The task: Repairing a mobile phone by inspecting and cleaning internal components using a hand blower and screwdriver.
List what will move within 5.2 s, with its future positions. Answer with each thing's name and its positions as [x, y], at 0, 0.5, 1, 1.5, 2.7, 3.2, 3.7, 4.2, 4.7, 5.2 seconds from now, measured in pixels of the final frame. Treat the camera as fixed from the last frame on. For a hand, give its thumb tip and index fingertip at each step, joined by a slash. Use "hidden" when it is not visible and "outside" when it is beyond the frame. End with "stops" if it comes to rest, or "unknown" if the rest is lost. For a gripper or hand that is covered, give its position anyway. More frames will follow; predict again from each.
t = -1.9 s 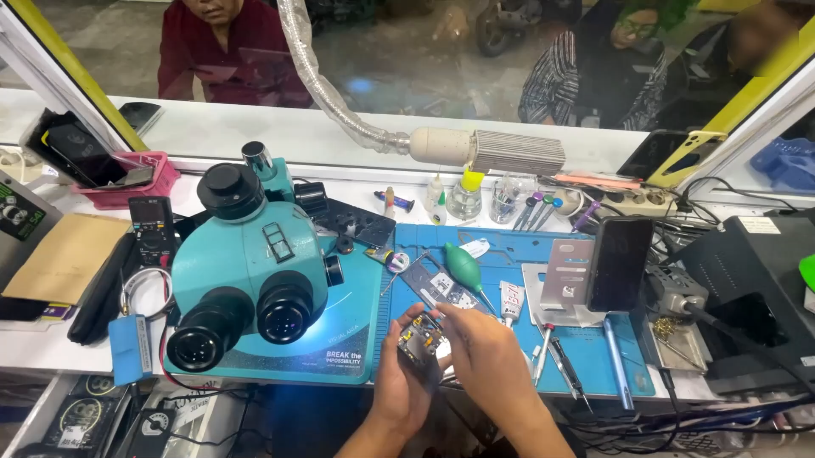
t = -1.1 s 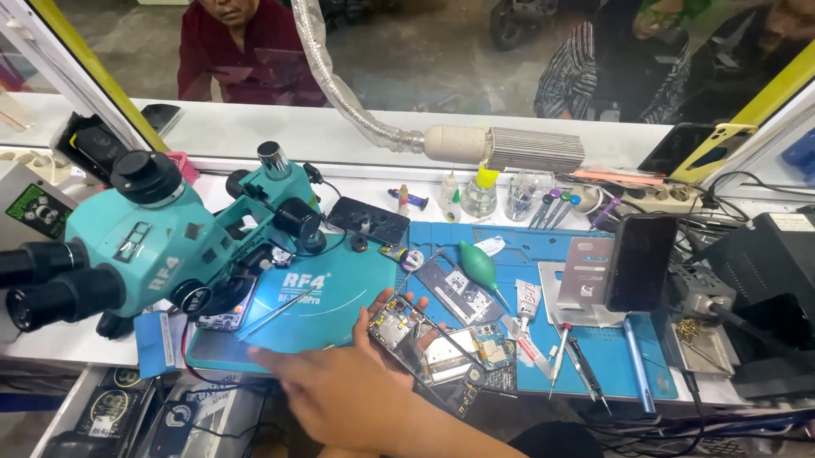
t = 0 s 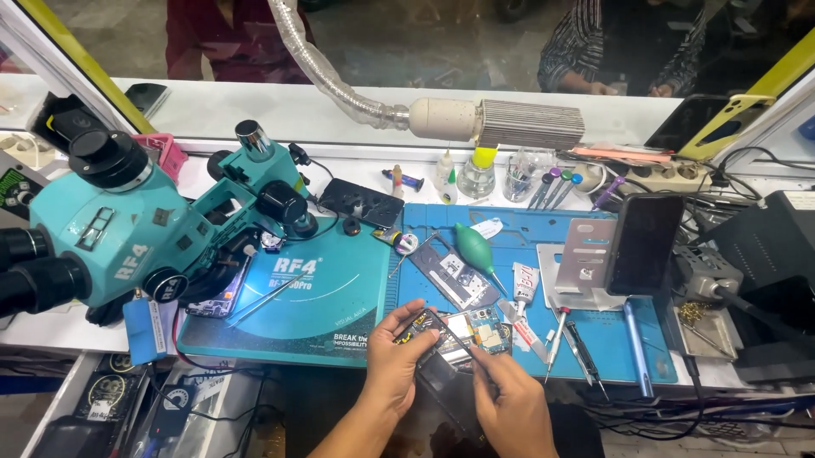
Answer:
black phone midframe: [444, 369] [444, 367] [445, 366] [474, 375] [463, 373] [462, 372] [460, 376] [490, 332] [494, 316] [492, 315]
left hand: [439, 331]/[425, 304] [443, 328]/[422, 309] [445, 328]/[424, 310] [421, 310]/[414, 288] [408, 321]/[452, 303] [409, 317]/[457, 306] [432, 322]/[447, 303] [485, 276]/[481, 255] [494, 269]/[488, 249] [492, 272]/[485, 251]
right hand: [475, 370]/[471, 347] [471, 371]/[467, 347] [473, 369]/[468, 346] [505, 367]/[501, 349] [494, 372]/[489, 355] [493, 372]/[489, 354] [491, 374]/[487, 354] [527, 323]/[523, 301] stops

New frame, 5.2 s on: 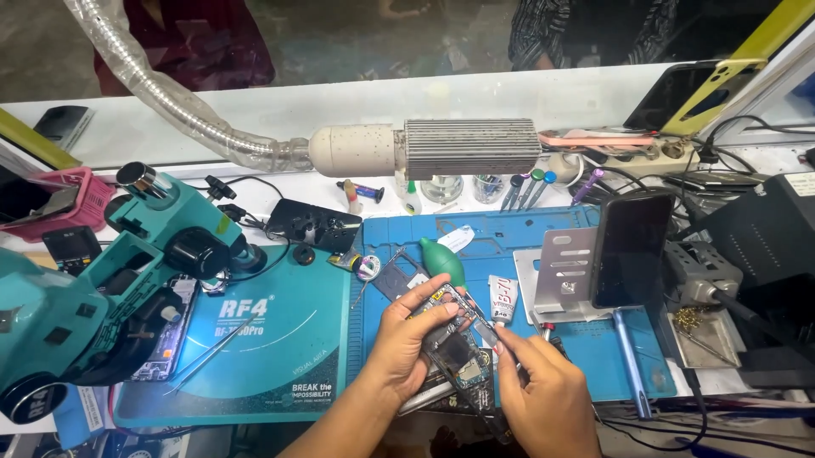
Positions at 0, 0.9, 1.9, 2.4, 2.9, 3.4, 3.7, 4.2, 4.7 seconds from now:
black phone midframe: [461, 354] [459, 361] [463, 365] [450, 371] [429, 389] [421, 398] [434, 407] [445, 416] [443, 417]
green rubber hand blower: [442, 262] [442, 262] [442, 262] [442, 262] [442, 262] [464, 245] [538, 333] [519, 376] [511, 377]
left hand: [456, 306]/[449, 277] [465, 315]/[449, 285] [428, 303]/[449, 287] [384, 309]/[438, 302] [357, 310]/[405, 309] [348, 318]/[401, 319] [370, 321]/[423, 326] [381, 322]/[435, 330] [385, 322]/[437, 333]
right hand: [502, 352]/[497, 326] [501, 358]/[495, 336] [506, 363]/[499, 339] [492, 369]/[483, 344] [470, 298]/[469, 283] [469, 262]/[491, 220] [630, 288]/[528, 318] [624, 322]/[505, 377] [614, 321]/[494, 372]

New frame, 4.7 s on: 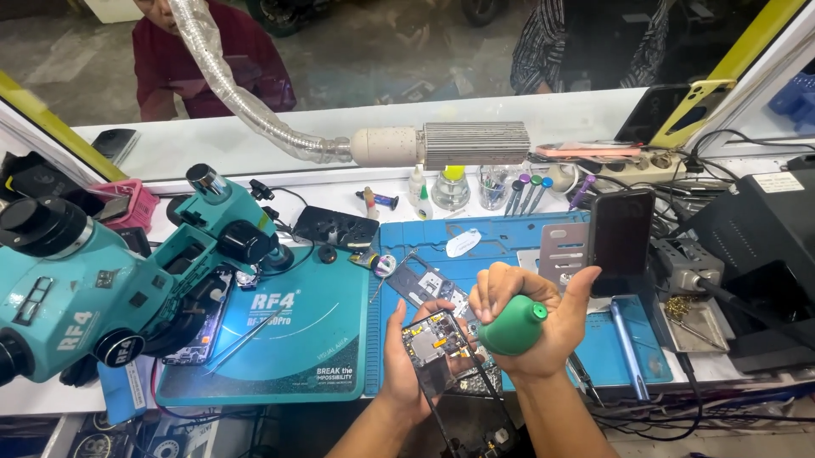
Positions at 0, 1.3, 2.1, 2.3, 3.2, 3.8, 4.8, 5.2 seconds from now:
black phone midframe: [456, 383] [457, 384] [462, 353] [456, 340] [459, 385] [457, 386] [431, 371] [411, 349]
green rubber hand blower: [513, 327] [511, 327] hidden hidden [515, 345] [508, 319] [469, 256] [459, 278]
left hand: [403, 300]/[449, 310] [411, 306]/[460, 321] [431, 305]/[473, 319] [423, 295]/[466, 305] [403, 301]/[452, 313] [405, 303]/[453, 314] [360, 309]/[404, 303] [363, 314]/[400, 299]
right hand: [594, 272]/[498, 319] [584, 268]/[500, 320] [551, 319]/[524, 338] [544, 293]/[519, 316] [589, 271]/[508, 329] [578, 251]/[503, 306] [468, 267]/[476, 233] [460, 338]/[420, 328]

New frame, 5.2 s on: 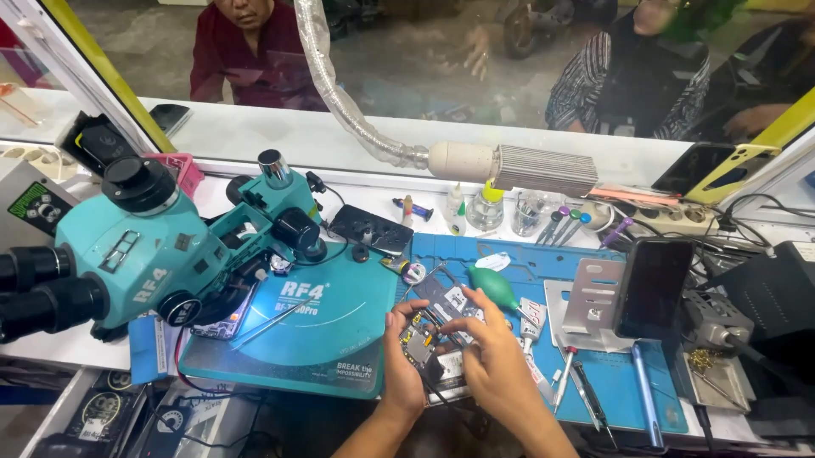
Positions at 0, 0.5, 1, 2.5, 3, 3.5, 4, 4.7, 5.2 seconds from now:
black phone midframe: [430, 355] [428, 356] [430, 358] [610, 349] [571, 326] [534, 303] [510, 338] [486, 337] [500, 333]
phone body with screen and exposed circuit board: [448, 371] [448, 371] [448, 371] [480, 375] [494, 359] [457, 349] [457, 368] [471, 359] [474, 356]
left hand: [388, 313]/[425, 304] [389, 318]/[424, 309] [390, 318]/[422, 306] [485, 402]/[463, 352] [508, 367]/[500, 337] [470, 331]/[466, 312] [463, 348]/[418, 303] [466, 346]/[476, 320] [474, 344]/[487, 324]
right hand: [479, 352]/[441, 336] [470, 357]/[433, 336] [478, 362]/[446, 342] [667, 364]/[672, 363] unknown

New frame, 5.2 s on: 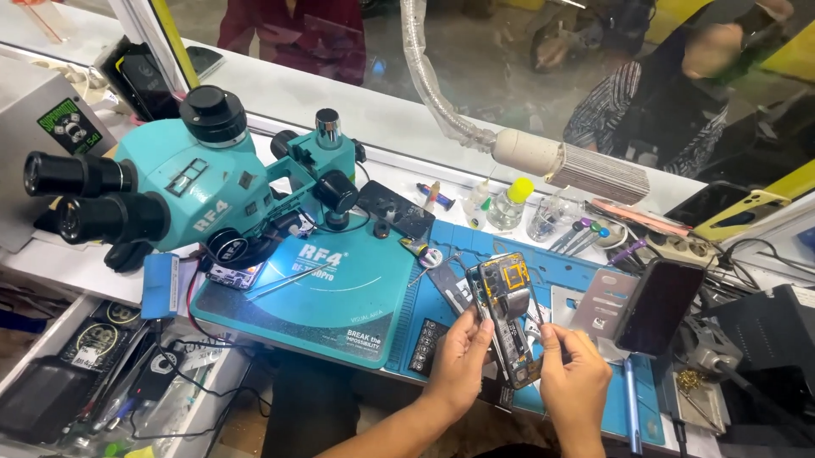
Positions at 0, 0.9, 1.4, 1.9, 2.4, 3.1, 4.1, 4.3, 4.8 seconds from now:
black phone midframe: [512, 318] [515, 321] [514, 320] [508, 321] [493, 306] [492, 314] [513, 411] [511, 411] [497, 309]
phone body with screen and exposed circuit board: [503, 326] [508, 327] [509, 326] [507, 325] [492, 309] [491, 318] [511, 415] [508, 414] [497, 309]
left hand: [490, 322]/[503, 307] [494, 321]/[492, 342] [494, 320]/[503, 332] [490, 317]/[500, 319] [463, 304]/[472, 294] [464, 313]/[472, 298] [501, 388]/[517, 389] [500, 383]/[520, 382] [498, 333]/[493, 320]
right hand: [548, 331]/[542, 330] [547, 331]/[538, 331] [546, 331]/[538, 331] [542, 331]/[536, 329] [543, 335]/[537, 322] [510, 370]/[491, 371] [523, 340]/[522, 370] [526, 337]/[514, 350] [507, 373]/[507, 342]

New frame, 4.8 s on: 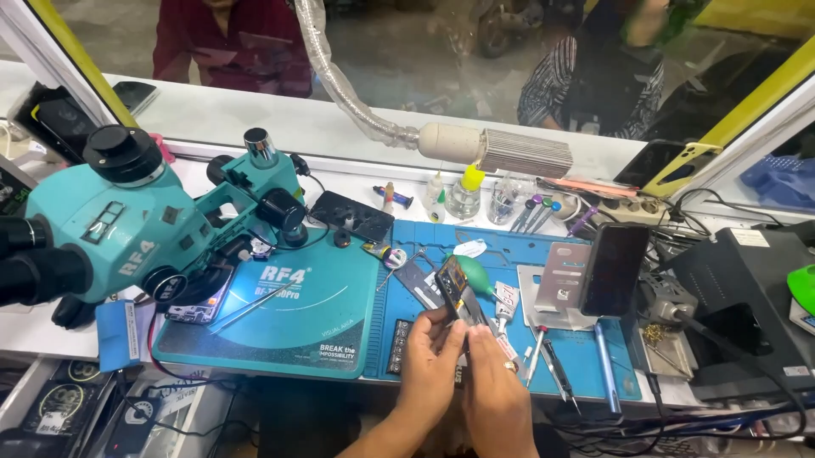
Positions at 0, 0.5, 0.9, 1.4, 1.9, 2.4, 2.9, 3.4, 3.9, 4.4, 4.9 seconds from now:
black phone midframe: [460, 302] [428, 334] [429, 324] [424, 328] [431, 330] [434, 333] [435, 334] [438, 336] [435, 335] [436, 336] [433, 362]
phone body with screen and exposed circuit board: [460, 302] [428, 329] [429, 320] [425, 325] [431, 328] [435, 330] [435, 331] [438, 333] [435, 333] [436, 333] [434, 360]
left hand: [463, 325]/[457, 312] [431, 333]/[421, 309] [428, 333]/[380, 293] [421, 320]/[426, 310] [435, 322]/[442, 319] [424, 310]/[430, 304] [428, 312]/[434, 306] [433, 314]/[438, 309] [426, 312]/[431, 307] [428, 307]/[430, 301] [419, 329]/[425, 326]
right hand: [478, 363]/[472, 332] [443, 342]/[456, 322] [448, 333]/[460, 338] [427, 331]/[434, 304] [441, 324]/[433, 314] [453, 334]/[454, 317] [454, 338]/[452, 316] [458, 341]/[451, 317] [454, 337]/[450, 318] [447, 356]/[467, 320] [436, 386]/[460, 341]

